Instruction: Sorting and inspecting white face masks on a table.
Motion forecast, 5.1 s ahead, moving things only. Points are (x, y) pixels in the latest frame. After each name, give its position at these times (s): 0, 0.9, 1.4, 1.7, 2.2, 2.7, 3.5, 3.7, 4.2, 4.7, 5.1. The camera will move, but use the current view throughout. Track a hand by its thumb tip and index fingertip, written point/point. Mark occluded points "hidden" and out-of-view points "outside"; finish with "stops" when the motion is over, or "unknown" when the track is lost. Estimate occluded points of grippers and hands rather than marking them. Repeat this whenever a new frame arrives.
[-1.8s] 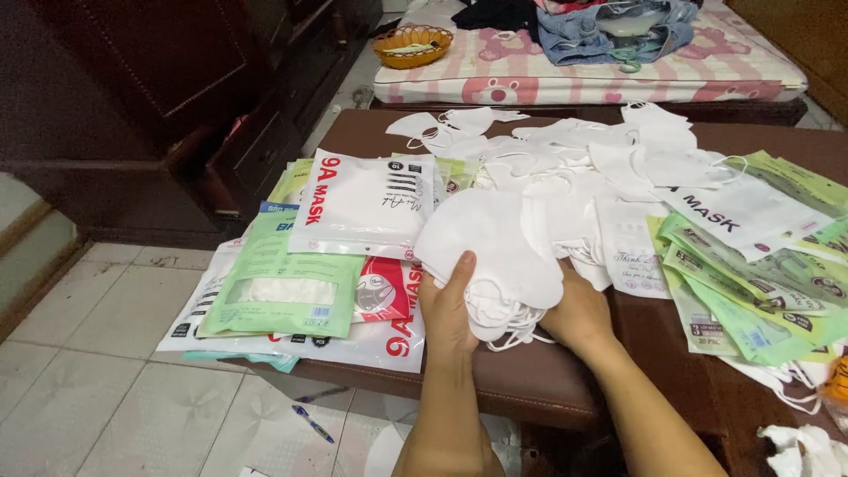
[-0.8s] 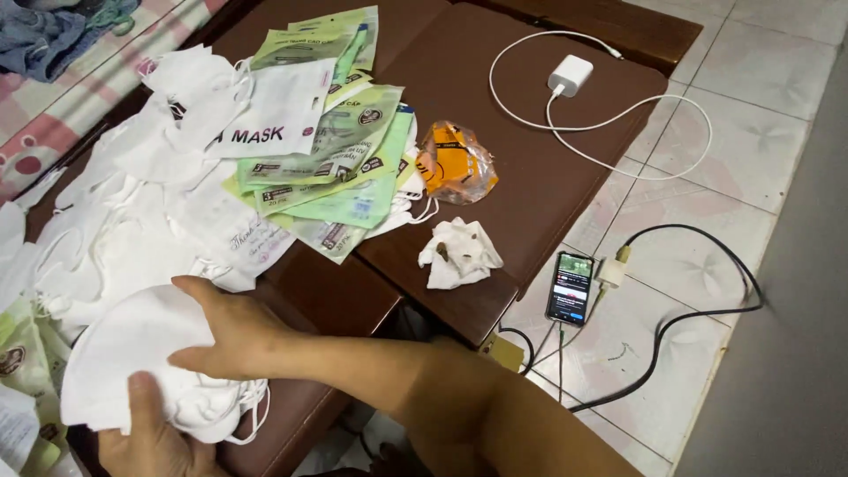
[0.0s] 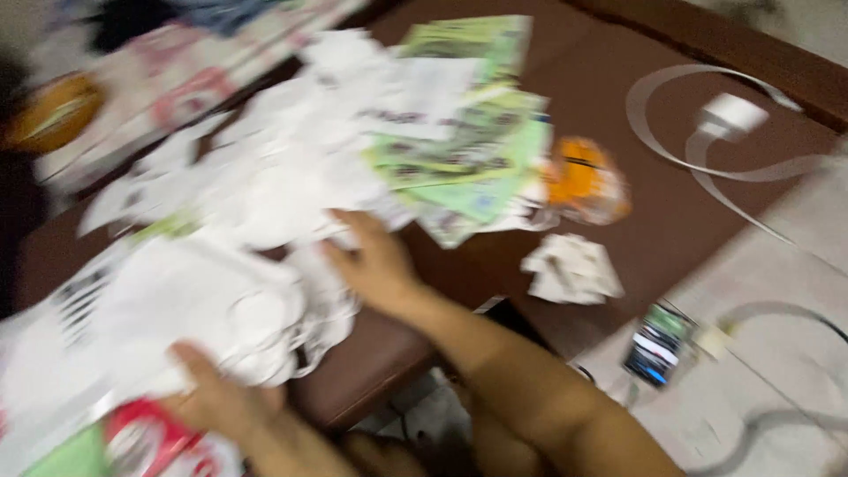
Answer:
stack of white face masks: (199, 311) (202, 329) (201, 330) (229, 324) (267, 317) (231, 329) (241, 326) (263, 324) (208, 327) (192, 339) (235, 332)
white face mask: hidden (337, 268) (339, 244) (347, 223) (276, 289) hidden hidden hidden hidden hidden hidden
white face mask: hidden hidden hidden hidden hidden (335, 252) (321, 213) (257, 282) hidden hidden hidden
white face mask: hidden hidden hidden hidden hidden hidden hidden hidden (321, 280) (321, 267) (271, 281)
left hand: (183, 341)/(128, 354) (184, 348)/(166, 339) (183, 352)/(164, 343) (208, 335)/(194, 321) (229, 306)/(244, 299) (190, 332)/(198, 321) (205, 325)/(217, 315) (203, 320)/(236, 305) (174, 352)/(169, 340) (151, 364)/(139, 352) (197, 331)/(199, 318)
right hand: (323, 245)/(330, 213) (341, 272)/(331, 260) (365, 211)/(354, 199) (365, 208)/(366, 200) (322, 273)/(317, 265) (362, 285)/(338, 264) (351, 210)/(355, 199) (305, 276)/(296, 270) (329, 305)/(311, 275) (340, 248)/(338, 240) (319, 254)/(309, 249)

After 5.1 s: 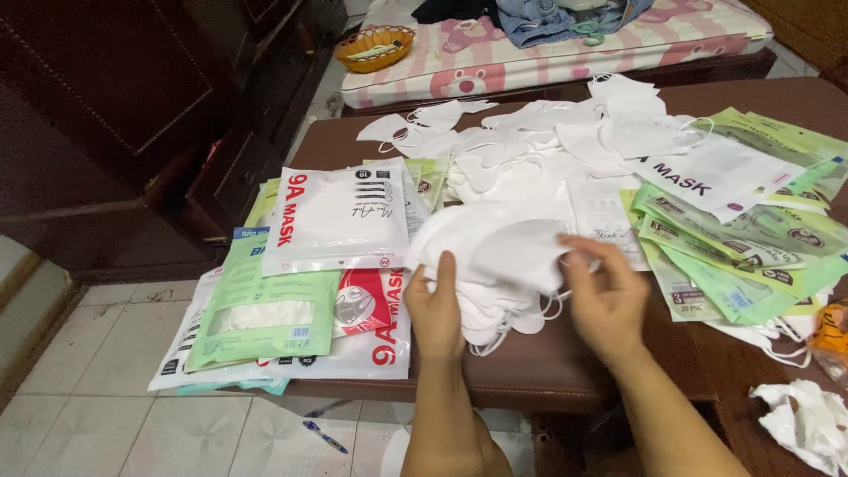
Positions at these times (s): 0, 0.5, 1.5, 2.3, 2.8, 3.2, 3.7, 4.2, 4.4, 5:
stack of white face masks: (466, 272) (462, 263) (472, 272) (438, 253) (437, 255) (470, 268) (492, 263) (484, 264) (480, 262) (469, 261)
white face mask: hidden (528, 286) (485, 268) hidden hidden hidden hidden hidden hidden hidden
white face mask: hidden hidden hidden (524, 296) (518, 256) (583, 210) (488, 239) hidden hidden hidden
small bunch of white face masks: hidden hidden hidden hidden hidden hidden (536, 201) (522, 187) (520, 190) (575, 206)
left hand: (448, 254)/(447, 246) (444, 252)/(432, 243) (452, 250)/(451, 240) (411, 253)/(402, 245) (413, 256)/(392, 245) (449, 272)/(461, 253) (465, 248)/(472, 243) (456, 256)/(461, 243) (452, 256)/(458, 242) (439, 257)/(445, 241)
right hand: (567, 255)/(563, 247) (538, 273)/(530, 257) (532, 277)/(512, 263) (539, 272)/(535, 251) (522, 303)/(513, 285) (589, 247)/(593, 218) (517, 283)/(518, 259) (539, 239)/(541, 232) (535, 226)/(533, 226) (645, 172)/(642, 158)

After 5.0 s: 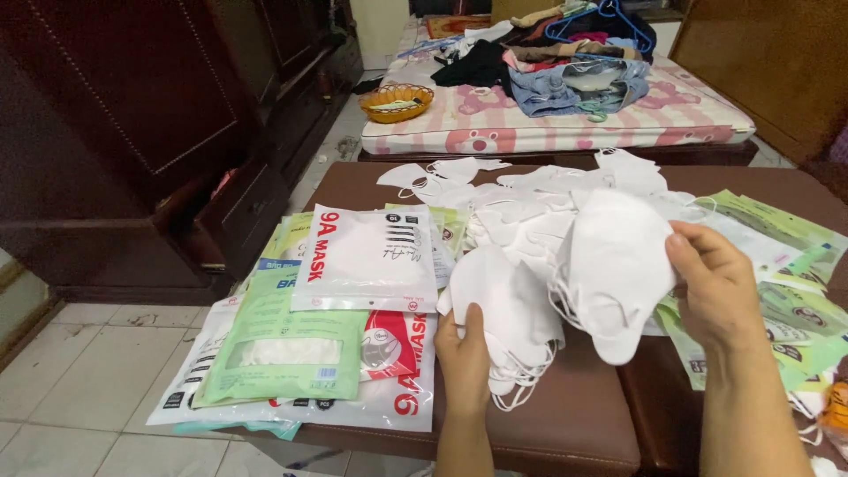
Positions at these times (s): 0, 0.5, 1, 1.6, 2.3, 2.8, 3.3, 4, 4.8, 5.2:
stack of white face masks: (501, 313) (490, 299) (516, 313) (513, 332) (520, 336) (523, 335) (517, 332) (522, 334) (514, 330) (513, 331)
small bunch of white face masks: (613, 269) (615, 324) (608, 340) (633, 351) (633, 351) (633, 351) (633, 351) (633, 351) hidden hidden
white face mask: hidden hidden hidden (623, 294) (532, 319) hidden hidden hidden hidden hidden
white face mask: hidden hidden hidden hidden (606, 355) (598, 359) (632, 297) (541, 326) hidden hidden
white face mask: hidden hidden hidden hidden hidden hidden hidden (593, 333) (583, 325) (593, 286)
left hand: (474, 306)/(477, 290) (483, 310)/(475, 289) (490, 324)/(493, 311) (499, 315)/(499, 306) (503, 311)/(501, 309) (504, 313)/(501, 307) (498, 312)/(497, 302) (504, 307)/(498, 302) (492, 307)/(484, 300) (500, 306)/(490, 299)
right hand: (670, 243)/(665, 230) (633, 284)/(626, 275) (594, 298)/(595, 292) (646, 276)/(646, 274) (606, 304)/(627, 286) (603, 325)/(609, 312) (682, 275)/(686, 275) (615, 292)/(628, 283) (609, 310)/(606, 307) (636, 285)/(632, 279)

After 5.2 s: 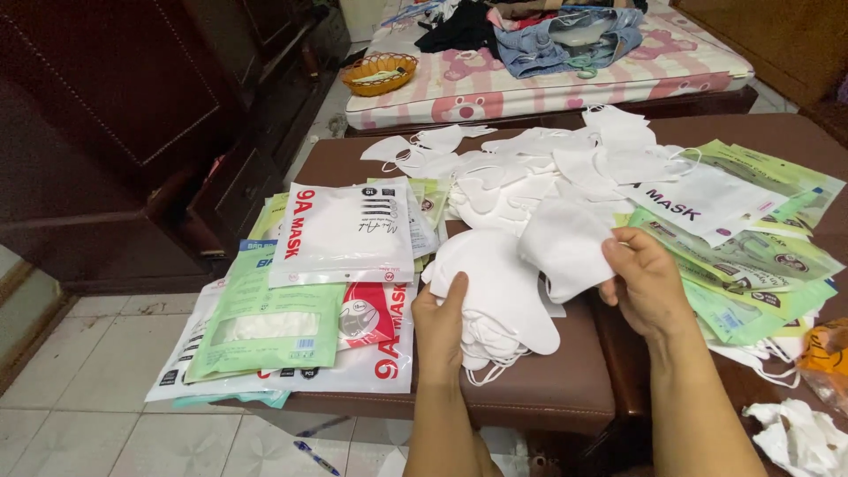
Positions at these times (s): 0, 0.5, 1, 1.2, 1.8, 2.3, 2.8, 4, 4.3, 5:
stack of white face masks: (485, 297) (505, 308) (481, 287) (480, 287) (512, 291) (513, 296) (507, 294) (449, 276) (501, 294) (463, 280)
white face mask: (567, 248) (515, 293) hidden hidden hidden hidden hidden hidden hidden hidden
white face mask: hidden hidden (538, 281) (537, 275) (566, 243) (548, 291) hidden hidden hidden hidden
white face mask: hidden hidden hidden hidden hidden hidden hidden (585, 231) (512, 275) hidden
left hand: (470, 272)/(462, 267) (494, 269)/(492, 271) (450, 267)/(445, 262) (450, 267)/(445, 259) (488, 271)/(476, 253) (486, 270)/(481, 255) (488, 277)/(440, 253) (425, 282)/(426, 271) (475, 270)/(479, 263) (436, 279)/(435, 267)
right hand: (608, 243)/(606, 238) (543, 270)/(543, 267) (530, 301)/(541, 270) (531, 286)/(536, 275) (588, 257)/(591, 245) (577, 243)/(595, 224) (576, 240)/(587, 226) (608, 238)/(631, 215) (536, 268)/(539, 238) (547, 289)/(536, 278)

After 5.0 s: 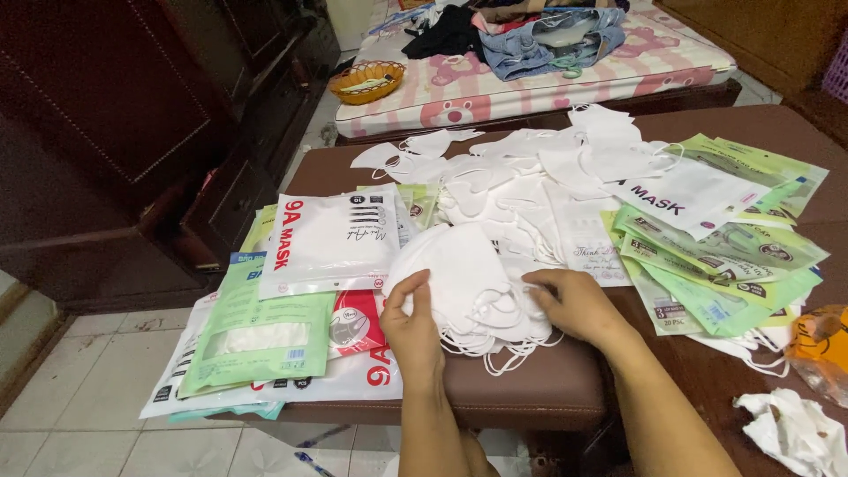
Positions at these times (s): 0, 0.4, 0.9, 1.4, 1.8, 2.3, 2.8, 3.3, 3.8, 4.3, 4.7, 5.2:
stack of white face masks: (450, 285) (444, 285) (468, 292) (438, 282) (467, 293) (447, 281) (414, 271) (476, 296) (466, 287) (467, 288) (470, 288) (460, 290)
white face mask: (527, 285) (557, 219) (481, 276) hidden hidden hidden hidden hidden hidden hidden hidden hidden
white face mask: hidden (527, 294) (526, 289) (525, 285) (480, 264) hidden hidden hidden hidden hidden hidden hidden
white face mask: hidden hidden hidden hidden hidden (524, 305) (513, 293) (476, 270) hidden hidden hidden hidden
left hand: (424, 286)/(422, 273) (412, 287)/(411, 274) (434, 283)/(427, 269) (407, 287)/(404, 273) (423, 275)/(429, 266) (420, 286)/(406, 270) (380, 292)/(369, 282) (442, 272)/(455, 268) (434, 284)/(434, 283) (421, 284)/(419, 281) stops
right hand: (536, 291)/(525, 279) (584, 241)/(572, 229) (531, 265)/(521, 250) (538, 267)/(537, 260) (528, 273)/(511, 259) (509, 335)/(508, 302) (531, 301)/(523, 287) (519, 284)/(497, 266) (523, 303)/(521, 267) (522, 296)/(542, 254) (528, 294)/(553, 242) (544, 279)/(543, 267)

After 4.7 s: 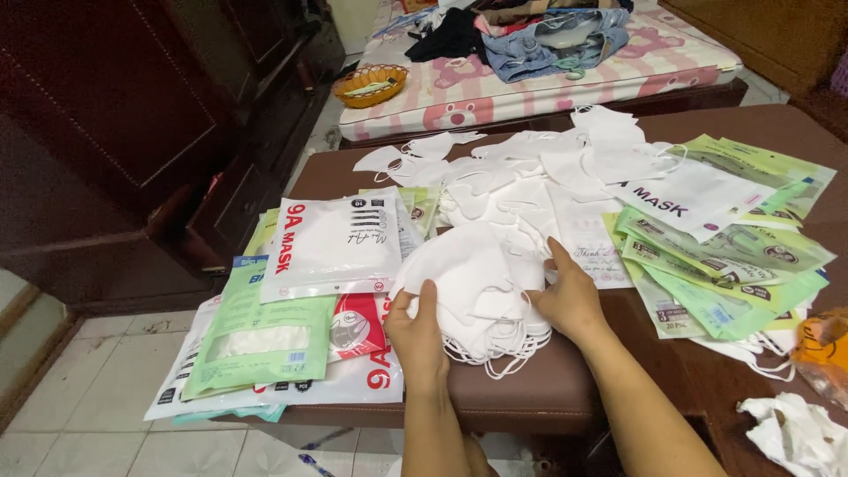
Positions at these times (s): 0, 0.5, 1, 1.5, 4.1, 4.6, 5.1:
stack of white face masks: (470, 289) (461, 292) (477, 298) (486, 300) (469, 291) (430, 281) (398, 273)
white face mask: hidden (531, 273) (515, 264) (490, 270) hidden hidden hidden
white face mask: hidden hidden hidden hidden (551, 290) (501, 281) (511, 249)
left hand: (428, 282)/(427, 279) (427, 285)/(424, 282) (447, 278)/(447, 279) (473, 273)/(465, 272) unknown
right hand: (528, 295)/(554, 243) (545, 280)/(544, 268) (556, 257)/(558, 250) (533, 264)/(533, 260) (485, 281)/(485, 263) (496, 325)/(477, 309) (532, 260)/(529, 249)

